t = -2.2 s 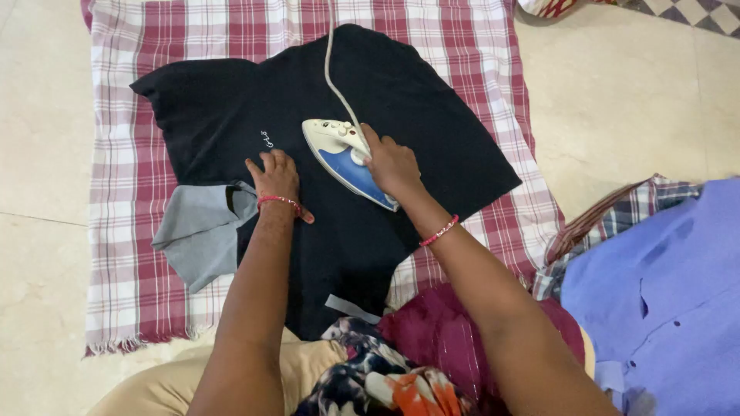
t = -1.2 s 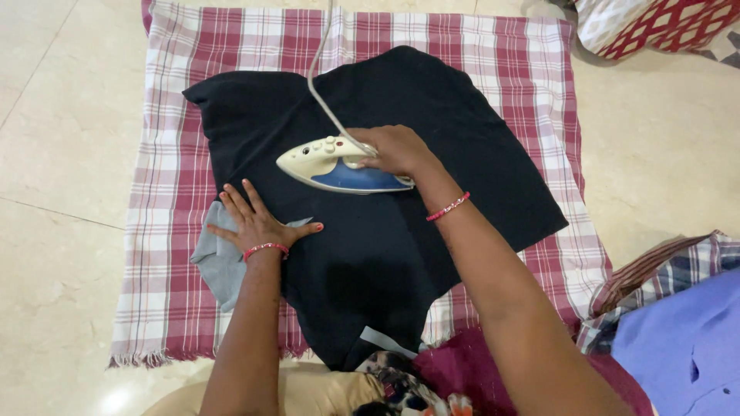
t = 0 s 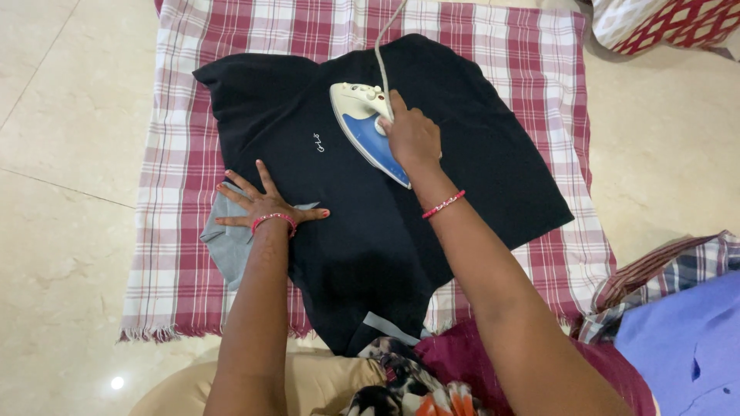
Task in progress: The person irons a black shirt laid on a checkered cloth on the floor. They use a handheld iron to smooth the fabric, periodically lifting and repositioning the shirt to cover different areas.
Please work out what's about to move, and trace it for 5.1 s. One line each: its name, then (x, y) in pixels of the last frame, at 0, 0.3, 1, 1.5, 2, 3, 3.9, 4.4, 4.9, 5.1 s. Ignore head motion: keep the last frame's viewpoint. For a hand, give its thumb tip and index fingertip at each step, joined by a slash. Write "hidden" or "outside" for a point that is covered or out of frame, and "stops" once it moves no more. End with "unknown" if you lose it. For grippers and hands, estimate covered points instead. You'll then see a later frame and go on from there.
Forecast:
white and blue electric iron: (369, 129) (376, 118) (424, 114) (448, 133) (439, 197) (486, 178) (467, 208) (450, 206) (412, 248) (401, 252)
left hand: (329, 217)/(254, 161) (329, 216)/(253, 162) (327, 219)/(252, 164) (324, 216)/(251, 161) (319, 204)/(255, 161) (405, 242)/(378, 182) (409, 251)/(383, 216) (388, 293)/(389, 285) (380, 291)/(374, 290) (330, 213)/(325, 197)
right hand: (379, 121)/(395, 90) (385, 108)/(403, 79) (436, 103)/(456, 75) (461, 126)/(475, 97) (456, 202)/(455, 164) (502, 174)/(519, 149) (492, 211)/(492, 192) (480, 203)/(474, 182) (436, 243)/(418, 224) (426, 249)/(414, 226)

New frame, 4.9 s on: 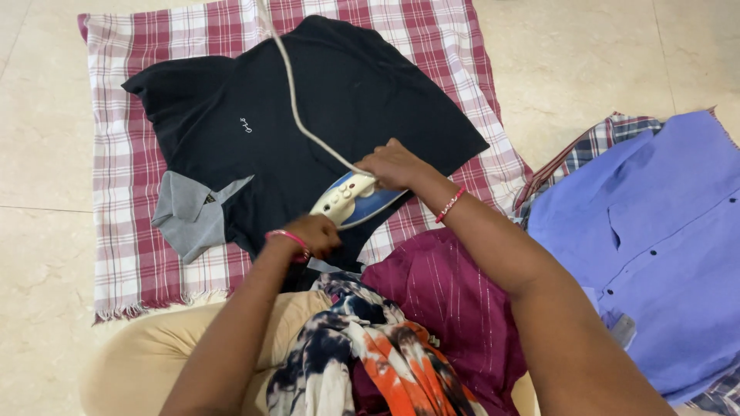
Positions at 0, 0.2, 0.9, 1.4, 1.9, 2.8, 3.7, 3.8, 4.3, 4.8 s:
white and blue electric iron: (356, 200) (346, 204) (317, 188) (359, 159) (398, 136) (397, 132) (363, 67) (370, 72) (401, 97) (422, 117)
left hand: (337, 244)/(333, 246) (281, 186)/(276, 176) (244, 168)/(244, 178) (301, 204)/(257, 170) (328, 229)/(299, 164) (328, 171)/(295, 157) (321, 166)/(294, 146) (322, 167)/(295, 147) (325, 171)/(290, 146) (326, 174)/(290, 148)
right hand: (376, 190)/(356, 177) (367, 196)/(353, 179) (325, 190)/(337, 169) (369, 154)/(384, 140) (410, 131)/(429, 120) (408, 130)/(420, 112) (376, 54)/(389, 42) (382, 61)/(398, 49) (415, 90)/(431, 78) (438, 111)/(456, 98)

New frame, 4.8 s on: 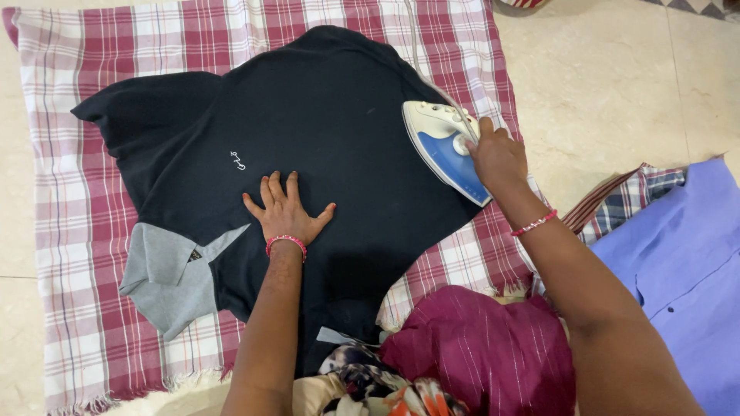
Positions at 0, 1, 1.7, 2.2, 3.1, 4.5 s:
white and blue electric iron: (445, 148) (392, 207) (355, 170) (323, 143) (331, 141) (359, 151)
left hand: (334, 207)/(291, 174) (330, 204)/(292, 170) (376, 177)/(360, 168) (349, 154)/(335, 138) (356, 158)/(347, 139) (377, 172)/(369, 153)
right hand: (465, 144)/(485, 131) (407, 218)/(420, 192) (384, 102)/(381, 106) (408, 60)/(416, 70) (423, 57)/(433, 38) (464, 135)/(470, 124)

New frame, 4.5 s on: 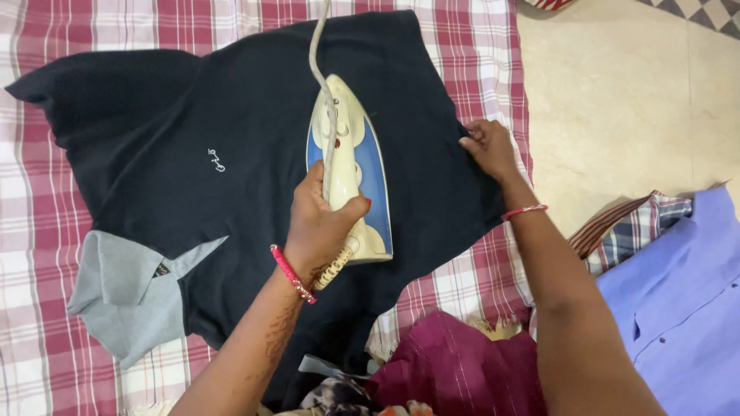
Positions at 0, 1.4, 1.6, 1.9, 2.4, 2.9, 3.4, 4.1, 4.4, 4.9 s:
white and blue electric iron: (348, 171) (357, 170) (365, 166) (362, 163) (361, 179) (346, 198) (368, 214) (402, 233) (459, 239) (491, 217)
black shirt with grey collar: (280, 185) (287, 181) (287, 181) (284, 179) (276, 181) (271, 178) (271, 178) (293, 171) (293, 161) (295, 168)
left hand: (367, 199)/(359, 174) (364, 205)/(356, 182) (368, 201)/(363, 179) (364, 200)/(357, 173) (357, 210)/(352, 180) (380, 203)/(377, 200) (336, 189)/(324, 181) (144, 246)/(88, 262) (127, 245)/(110, 249) (67, 238)/(50, 243)
right hand: (463, 142)/(471, 130) (469, 153)/(486, 121) (443, 204)/(450, 164) (502, 190)/(518, 183) (516, 194)/(526, 197) (380, 246)/(379, 199) (378, 226)/(389, 189) (406, 203)/(422, 182) (454, 207)/(472, 188) (481, 186)/(497, 170)

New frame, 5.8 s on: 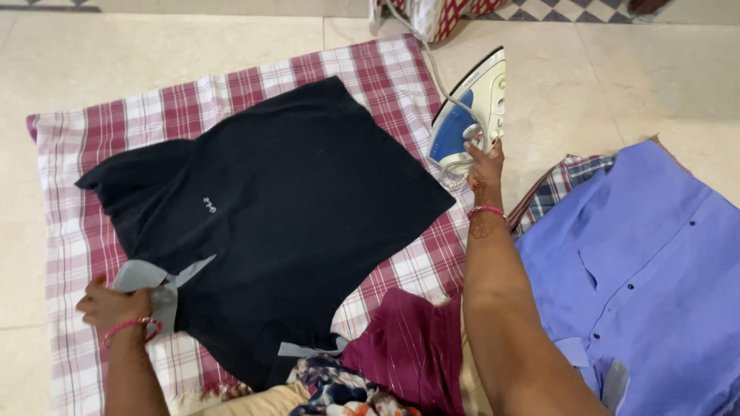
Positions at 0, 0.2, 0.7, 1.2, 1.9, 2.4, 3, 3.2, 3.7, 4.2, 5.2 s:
white and blue electric iron: (472, 119) (456, 126) (467, 134) (468, 132) (471, 144) stops
black shirt with grey collar: (268, 225) (263, 225) (269, 221) (267, 221) (264, 221) (269, 218) (266, 215) (260, 210) (213, 221) (171, 271) (170, 226)
left hand: (144, 293)/(97, 279) (155, 287)/(109, 271) (173, 288)/(136, 271) (172, 290)/(137, 272) (218, 306)/(168, 320) (262, 321)/(231, 325) (196, 300)/(202, 295) (169, 305)/(185, 298) (52, 342)/(66, 323) outside outside
right hand: (465, 144)/(484, 128) (457, 153)/(471, 142) (458, 158)/(477, 149) (453, 156)/(473, 154) (428, 202)/(444, 194) (399, 213)/(418, 188) (398, 244)/(397, 206) (404, 212)/(400, 202) (396, 182)/(397, 174) (411, 177)/(414, 173) (368, 230)/(371, 219)

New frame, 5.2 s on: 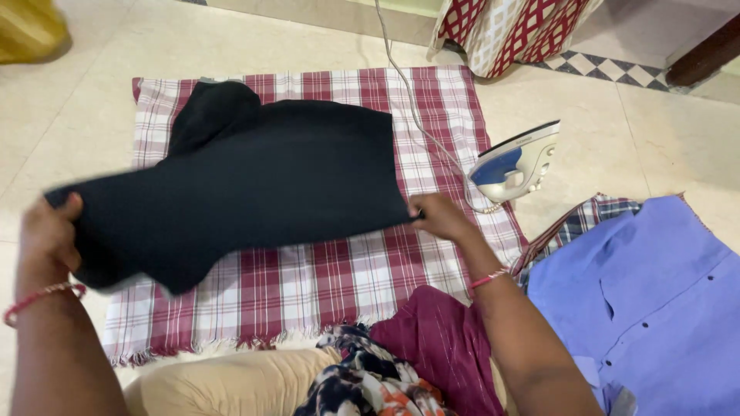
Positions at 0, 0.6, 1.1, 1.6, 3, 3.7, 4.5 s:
black shirt with grey collar: (243, 185) (256, 199) (259, 209) (256, 217) (256, 217) (261, 223) (259, 223)
left hand: (79, 196)/(73, 197) (92, 270)/(72, 271) (133, 262)/(105, 250) (288, 285)/(280, 270) (365, 245)/(350, 228) (367, 246)/(352, 237) (367, 247)/(351, 235)
right hand: (411, 225)/(416, 216) (394, 289)/(392, 277) (388, 303)/(391, 294) (397, 270)/(397, 250) (402, 159)/(415, 152) (387, 140)/(392, 139) (399, 130)/(401, 130)

